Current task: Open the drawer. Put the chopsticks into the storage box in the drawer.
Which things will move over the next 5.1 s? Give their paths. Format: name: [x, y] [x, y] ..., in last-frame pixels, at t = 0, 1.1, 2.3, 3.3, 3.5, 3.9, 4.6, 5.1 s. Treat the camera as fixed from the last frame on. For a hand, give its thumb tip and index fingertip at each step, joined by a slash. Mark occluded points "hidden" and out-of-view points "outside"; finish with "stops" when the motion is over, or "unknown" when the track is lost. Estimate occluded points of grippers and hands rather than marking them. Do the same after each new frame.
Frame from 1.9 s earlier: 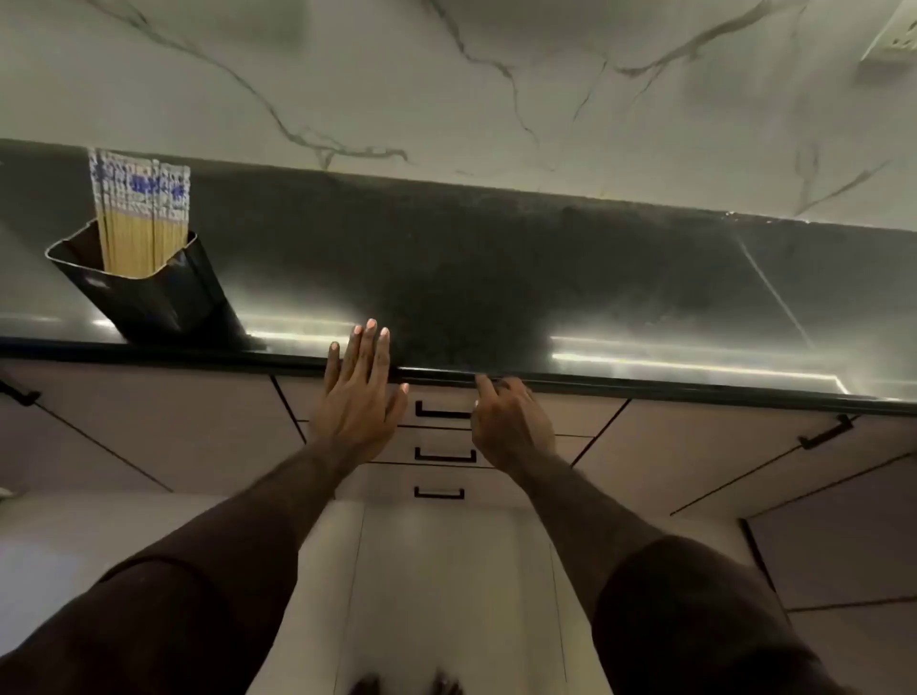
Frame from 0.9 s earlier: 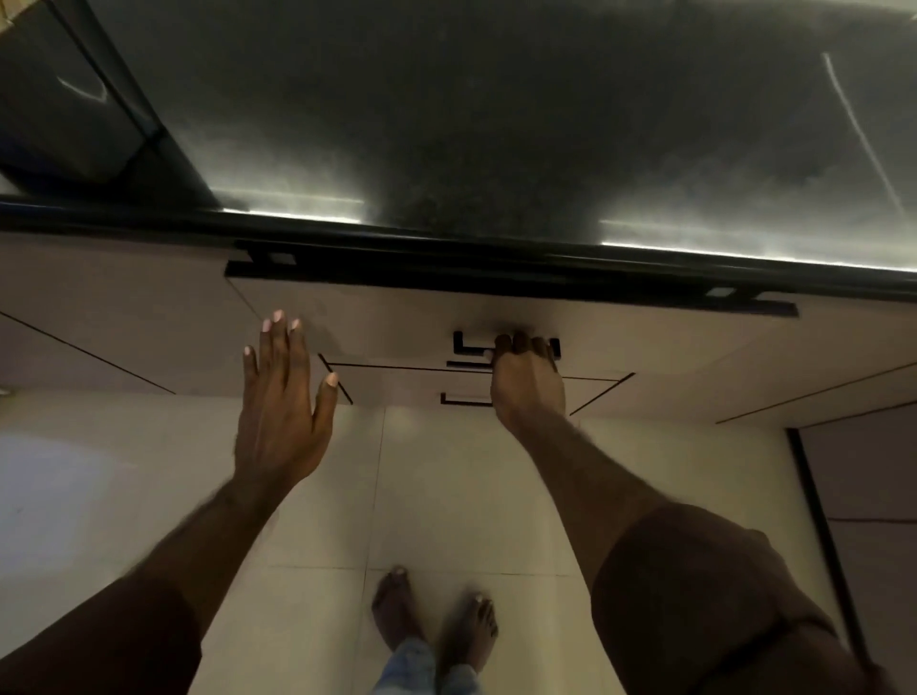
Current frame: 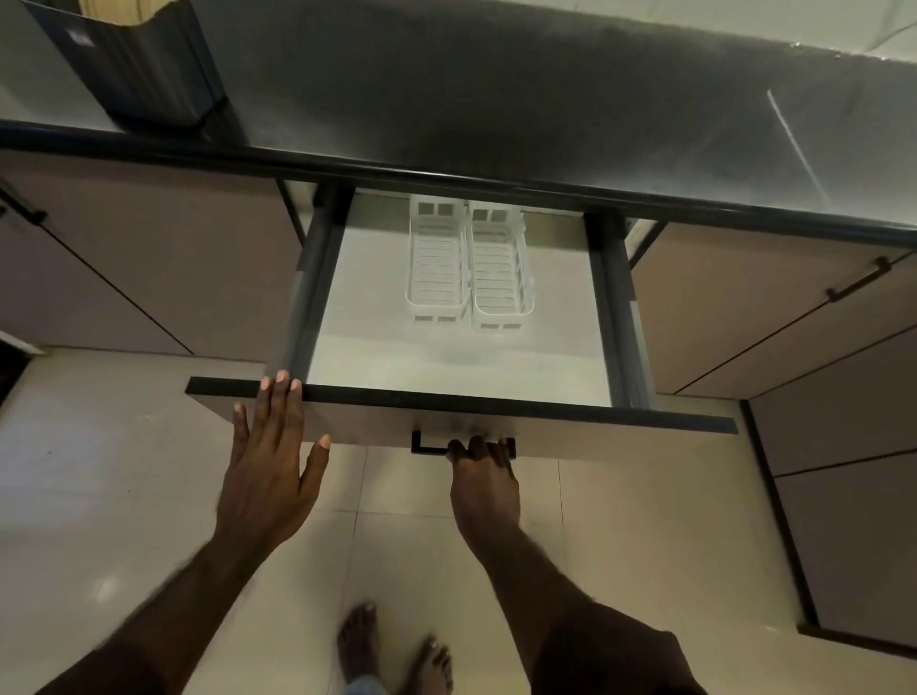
kitchen drawer with black handle: [464, 337] [431, 359] stops
bunch of blue-topped wooden chopsticks: hidden hidden outside outside outside outside outside [187, 130]
left hand: [325, 436]/[291, 382] [318, 441]/[299, 365] outside outside outside outside outside outside/[190, 1]
right hand: [456, 473]/[453, 442] [388, 446]/[390, 447] outside outside outside outside outside [171, 267]/[203, 272]

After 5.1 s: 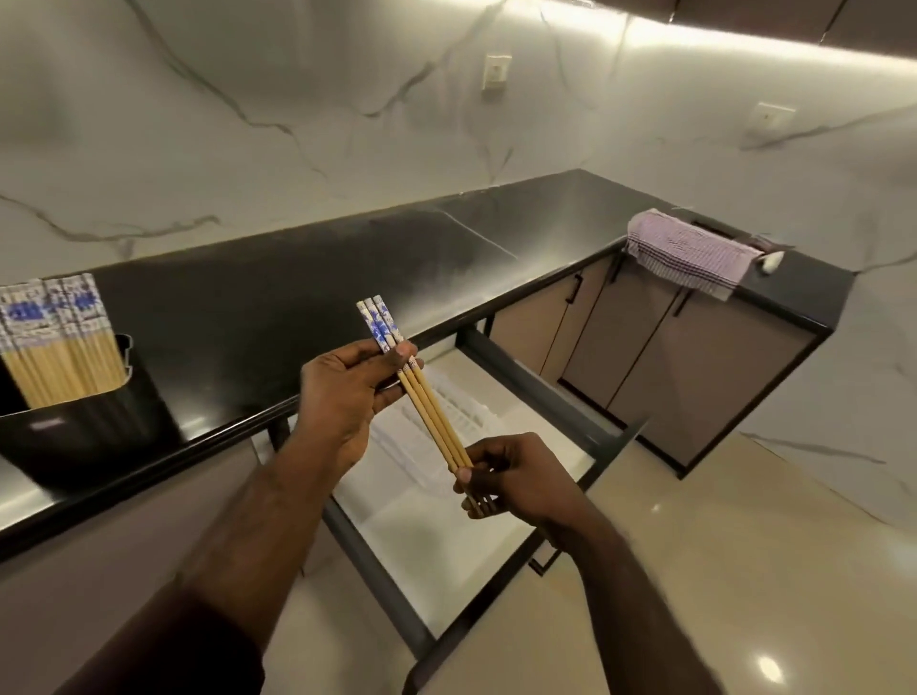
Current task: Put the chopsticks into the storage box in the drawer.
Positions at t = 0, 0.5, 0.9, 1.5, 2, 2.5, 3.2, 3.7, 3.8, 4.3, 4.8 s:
bunch of blue-topped wooden chopsticks: [423, 401] [433, 406] [420, 428] [408, 454] stops
bunch of blue-topped wooden chopsticks: hidden hidden hidden hidden hidden hidden [15, 364] [15, 364] [15, 364] [6, 359] outside
left hand: [403, 350]/[402, 342] [415, 380]/[416, 385] [414, 407]/[399, 428] [409, 431]/[395, 430] [406, 444]/[394, 445] [419, 364]/[416, 354] [162, 283]/[157, 267] outside outside outside outside
right hand: [460, 473]/[455, 471] [477, 441]/[464, 448] [439, 453]/[444, 455] [423, 464]/[429, 461] [429, 466]/[427, 459] [433, 369]/[432, 364] [220, 283]/[206, 263] outside outside outside outside

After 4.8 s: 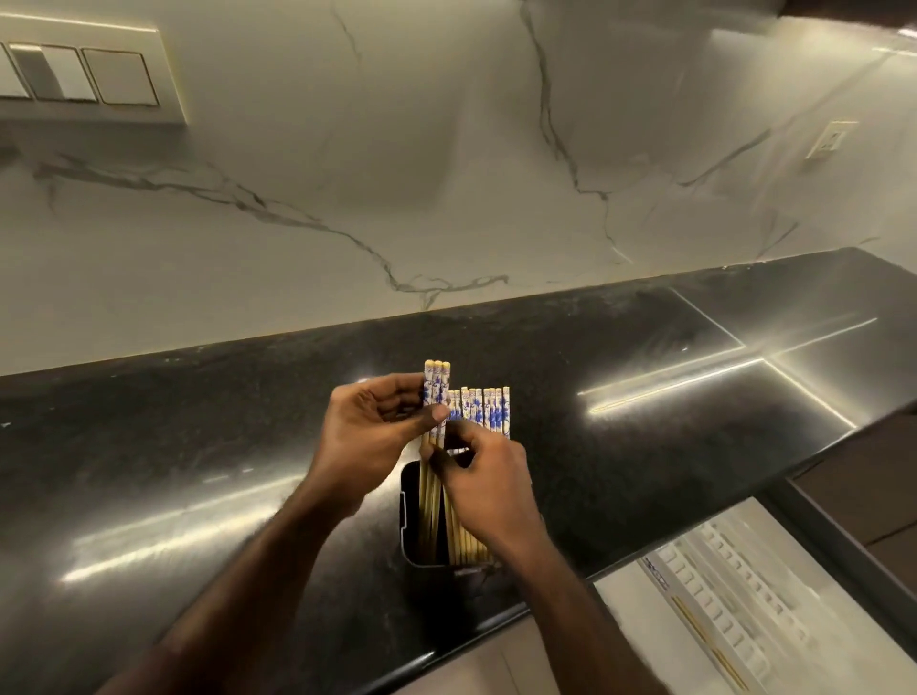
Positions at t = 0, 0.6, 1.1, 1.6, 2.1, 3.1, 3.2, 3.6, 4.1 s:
bunch of blue-topped wooden chopsticks: [433, 456] [780, 467] outside outside [768, 623] [712, 611] [712, 614] [713, 618] [818, 662]
left hand: [441, 418]/[439, 380] [875, 398]/[867, 312] outside outside [746, 584]/[733, 589] [715, 611]/[685, 568] [711, 614]/[685, 568] [709, 612]/[681, 569] [794, 580]/[765, 541]
right hand: [425, 443]/[423, 434] [699, 515]/[686, 484] outside outside [784, 642]/[778, 642] [732, 614]/[720, 614] [730, 612]/[717, 608] [726, 616]/[711, 602] [812, 591]/[801, 565]

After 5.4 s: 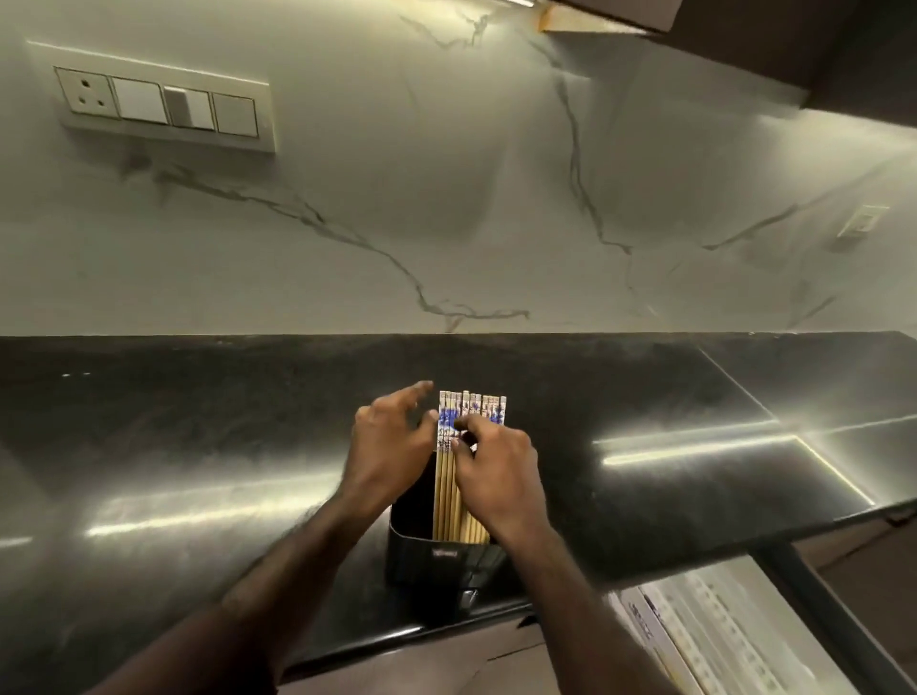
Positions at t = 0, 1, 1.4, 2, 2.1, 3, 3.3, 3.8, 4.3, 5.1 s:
bunch of blue-topped wooden chopsticks: [446, 469] [442, 457] [447, 402] [693, 489] [806, 566] outside outside [751, 684] [710, 675] [705, 674]
left hand: [435, 410]/[429, 375] [451, 421]/[442, 382] [465, 345]/[461, 294] [717, 391]/[718, 325] [829, 453]/[833, 379] outside [839, 622]/[812, 577] [731, 640]/[718, 632] [700, 658]/[682, 625] [701, 662]/[679, 614]
right hand: [456, 434]/[454, 414] [448, 444]/[450, 426] [442, 424]/[438, 418] [671, 550]/[646, 558] [769, 630]/[735, 631] outside outside outside outside outside/[715, 680]

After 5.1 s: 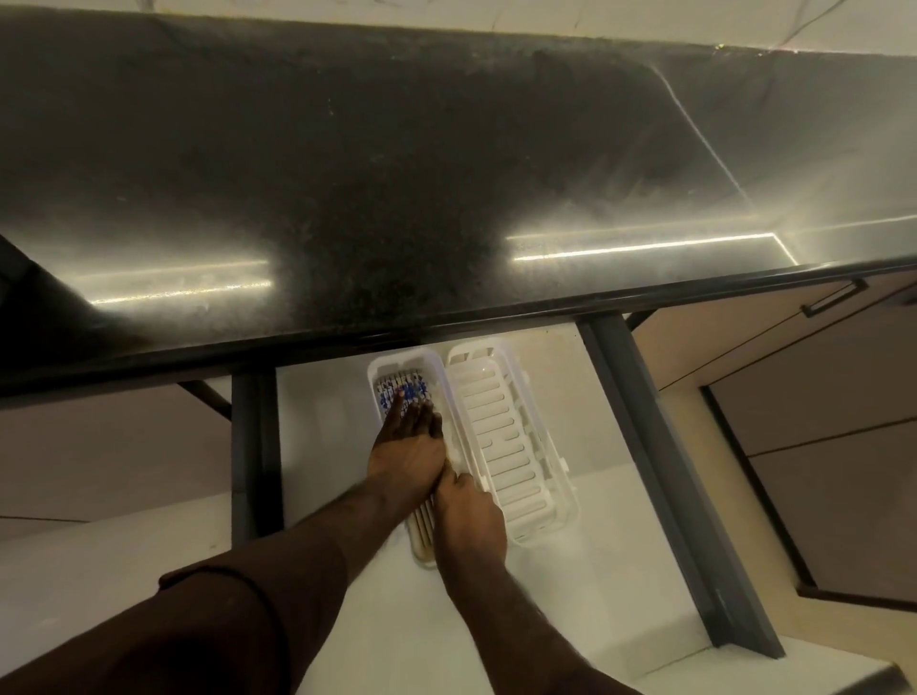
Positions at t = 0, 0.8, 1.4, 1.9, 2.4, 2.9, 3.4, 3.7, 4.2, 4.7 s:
bunch of blue-topped wooden chopsticks: [437, 466] [437, 518] [437, 518] hidden hidden hidden hidden hidden hidden hidden
left hand: [439, 454]/[436, 405] [462, 461]/[454, 387] unknown
right hand: [429, 496]/[444, 472] [449, 522]/[503, 465] unknown

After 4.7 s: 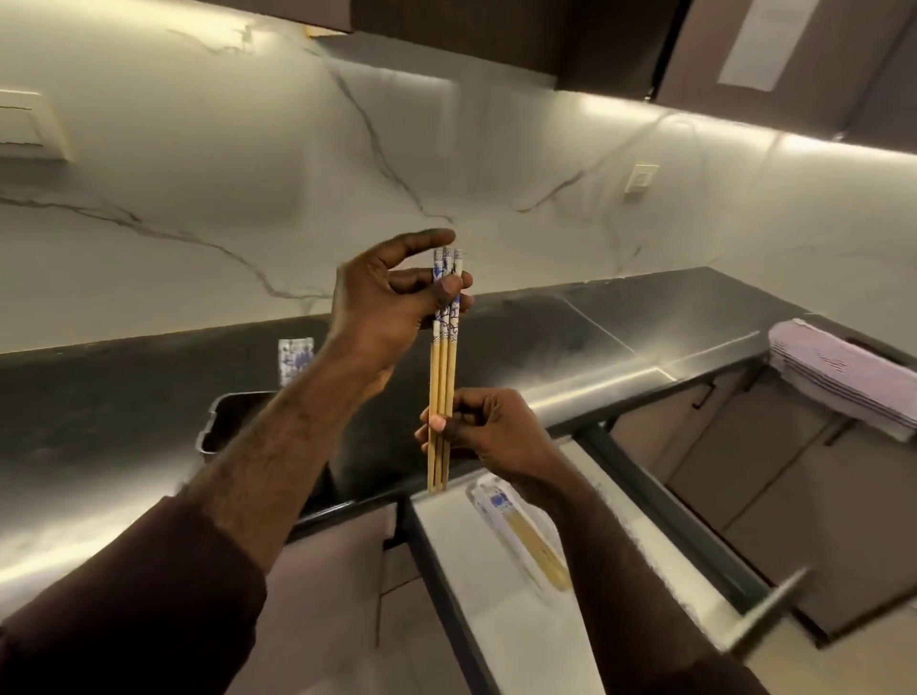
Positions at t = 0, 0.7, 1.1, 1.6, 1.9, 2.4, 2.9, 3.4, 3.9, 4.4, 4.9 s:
bunch of blue-topped wooden chopsticks: [443, 370] [781, 470] [668, 459] [590, 493] [575, 505] [570, 523] [570, 521] [566, 521] [594, 528] [594, 528] hidden
left hand: [457, 288]/[450, 238] [784, 391]/[776, 360] [660, 408]/[635, 373] [590, 487]/[555, 450] [578, 502]/[554, 473] [576, 514]/[557, 503] [575, 512]/[553, 497] [566, 523]/[551, 517] [586, 509]/[572, 497] [641, 449]/[625, 421] [519, 413]/[500, 366]
right hand: [436, 420]/[425, 414] [736, 504]/[725, 503] [657, 489]/[653, 496] [595, 515]/[588, 519] [575, 520]/[577, 533] [573, 530]/[575, 537] [576, 518]/[571, 525] [572, 524]/[565, 520] [603, 508]/[588, 498] [664, 450]/[647, 428] [566, 393]/[540, 366]

